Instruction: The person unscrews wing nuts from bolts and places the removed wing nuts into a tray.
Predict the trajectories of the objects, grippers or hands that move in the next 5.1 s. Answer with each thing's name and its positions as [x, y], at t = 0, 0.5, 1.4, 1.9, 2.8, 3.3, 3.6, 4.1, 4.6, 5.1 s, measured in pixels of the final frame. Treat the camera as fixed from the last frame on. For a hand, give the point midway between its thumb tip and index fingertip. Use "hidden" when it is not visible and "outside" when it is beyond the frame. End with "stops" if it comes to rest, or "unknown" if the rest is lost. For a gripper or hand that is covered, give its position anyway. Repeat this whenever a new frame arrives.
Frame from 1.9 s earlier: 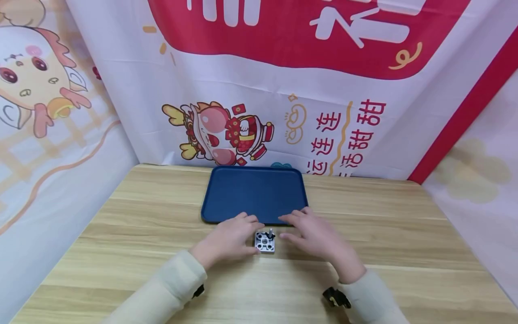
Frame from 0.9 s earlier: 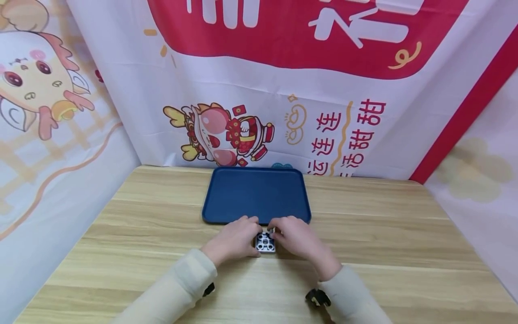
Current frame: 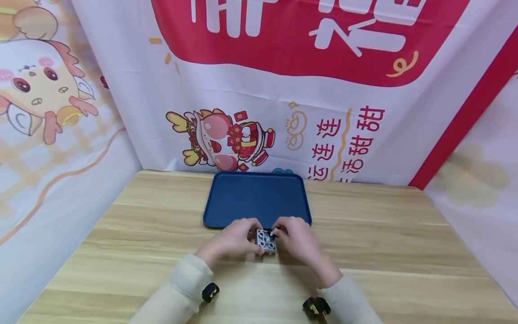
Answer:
square metal plate with bolt: [265, 241] [265, 228] [271, 198] [276, 187] [281, 185] [282, 186] [287, 189] [291, 188] [288, 185] [294, 186]
black wing nut: [272, 235] [272, 224] [277, 193] [283, 184] [287, 180] [289, 180] [295, 182] [297, 184] [295, 184] [298, 181]
left hand: [260, 241] [254, 218] [261, 188] [266, 183] [273, 182] [276, 183] [283, 187] [287, 187] [283, 186] [290, 188]
right hand: [269, 230] [270, 220] [280, 189] [288, 180] [293, 177] [295, 177] [297, 180] [294, 183] [291, 181] [297, 181]

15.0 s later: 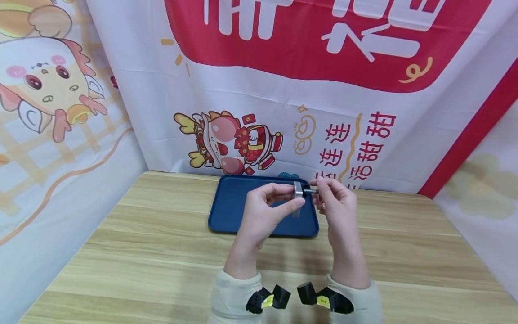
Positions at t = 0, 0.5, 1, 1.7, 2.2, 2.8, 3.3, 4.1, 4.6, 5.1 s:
right hand: [310, 180] [304, 183] [302, 185] [298, 186] [299, 186] [310, 180] [303, 184] [297, 186] [297, 186] [300, 183]

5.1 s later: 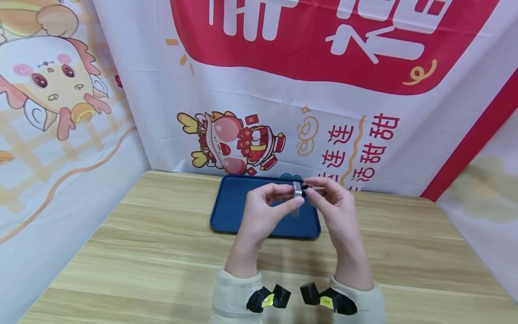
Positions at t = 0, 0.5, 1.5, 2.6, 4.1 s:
right hand: [303, 184] [311, 182] [301, 187] [313, 181] [302, 184]

